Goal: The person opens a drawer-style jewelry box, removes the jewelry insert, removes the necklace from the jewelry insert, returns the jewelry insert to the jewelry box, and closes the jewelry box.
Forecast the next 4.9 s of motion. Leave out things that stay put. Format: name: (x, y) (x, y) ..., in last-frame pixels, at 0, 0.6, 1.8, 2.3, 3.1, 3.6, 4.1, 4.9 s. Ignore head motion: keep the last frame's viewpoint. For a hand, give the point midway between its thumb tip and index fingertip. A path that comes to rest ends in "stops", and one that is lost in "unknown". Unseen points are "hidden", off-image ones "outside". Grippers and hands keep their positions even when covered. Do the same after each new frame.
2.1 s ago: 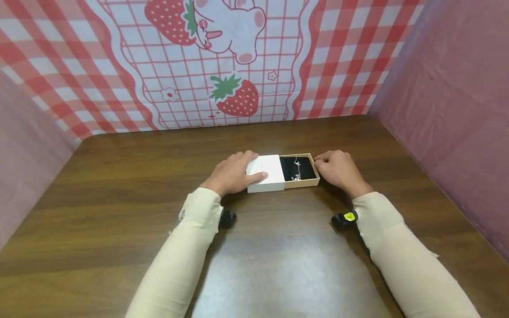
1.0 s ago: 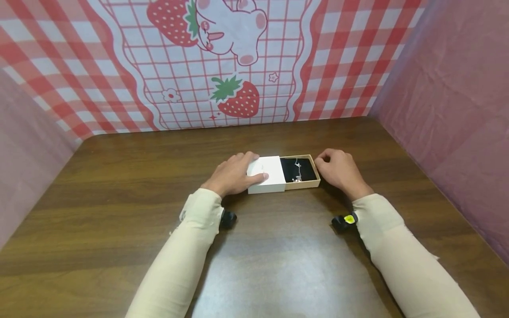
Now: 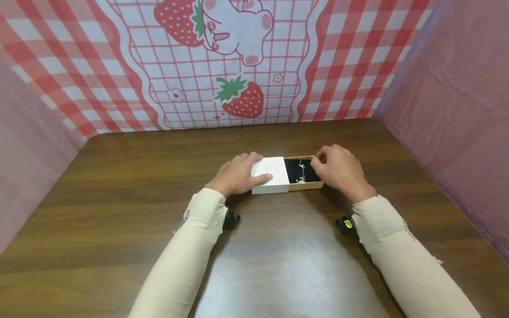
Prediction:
right hand: (321, 161) (309, 168) (307, 177) (304, 177) (304, 178) (306, 178) (307, 176) (308, 172)

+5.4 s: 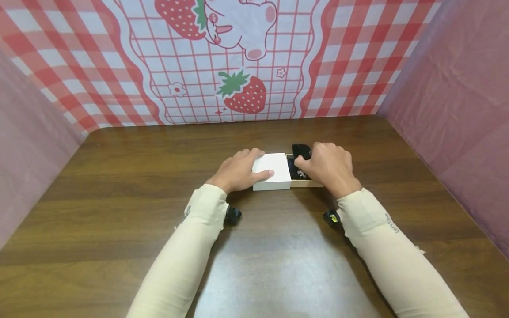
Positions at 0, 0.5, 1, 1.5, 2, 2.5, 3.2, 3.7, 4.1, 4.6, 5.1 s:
black square jewelry insert: (301, 155) (302, 152) (301, 150) (299, 150) (297, 150) (293, 150) (289, 152) (289, 153) (286, 155) stops
silver necklace: (301, 173) (300, 171) (298, 170) (295, 169) (292, 167) (289, 165) (287, 166) (286, 168) (285, 170) (287, 179) (293, 182)
right hand: (312, 164) (314, 160) (312, 157) (311, 157) (308, 156) (305, 153) (303, 154) (300, 155) (298, 157) stops

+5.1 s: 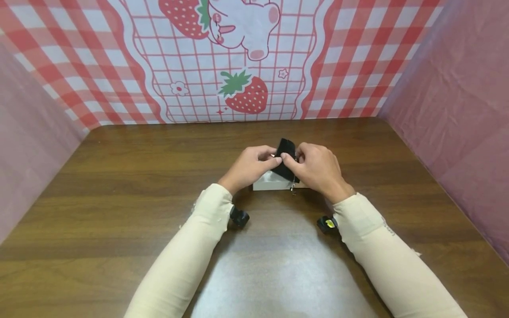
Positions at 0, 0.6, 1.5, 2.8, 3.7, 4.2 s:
black square jewelry insert: (285, 158) (283, 154) (282, 151) (279, 148) (282, 149) (283, 153)
silver necklace: (293, 182) (295, 181) (297, 164) (295, 161) (293, 158) (294, 164)
right hand: (295, 158) (292, 153) (301, 143) (297, 141) (300, 135) (298, 141)

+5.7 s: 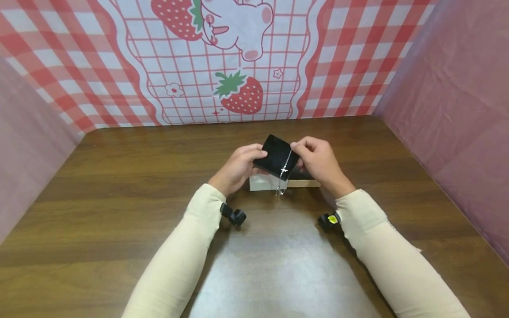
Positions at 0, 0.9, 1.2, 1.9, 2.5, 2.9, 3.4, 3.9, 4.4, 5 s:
silver necklace: (284, 170) (287, 169) (287, 168) (287, 169) (292, 167) (294, 166) (292, 165) (292, 163) stops
right hand: (297, 149) (302, 143) (302, 142) (296, 139) (296, 137) (299, 135) (296, 132) (296, 131) (296, 128) (297, 125)

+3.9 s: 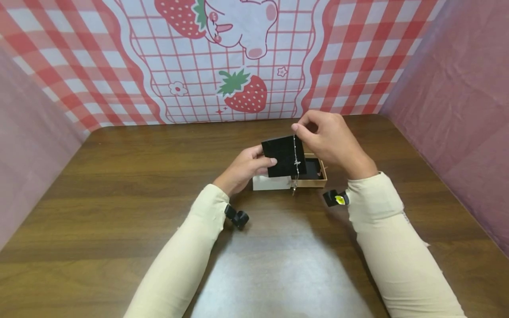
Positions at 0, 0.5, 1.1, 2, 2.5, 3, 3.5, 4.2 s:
black square jewelry insert: (284, 156) (283, 155) (283, 155) (283, 152) (282, 152) (282, 151) (281, 150) (279, 147)
silver necklace: (296, 163) (295, 161) (296, 159) (297, 155) (297, 153) (298, 152) (299, 150) (300, 147)
right hand: (300, 130) (300, 127) (301, 125) (305, 120) (305, 119) (308, 117) (311, 115) (315, 113)

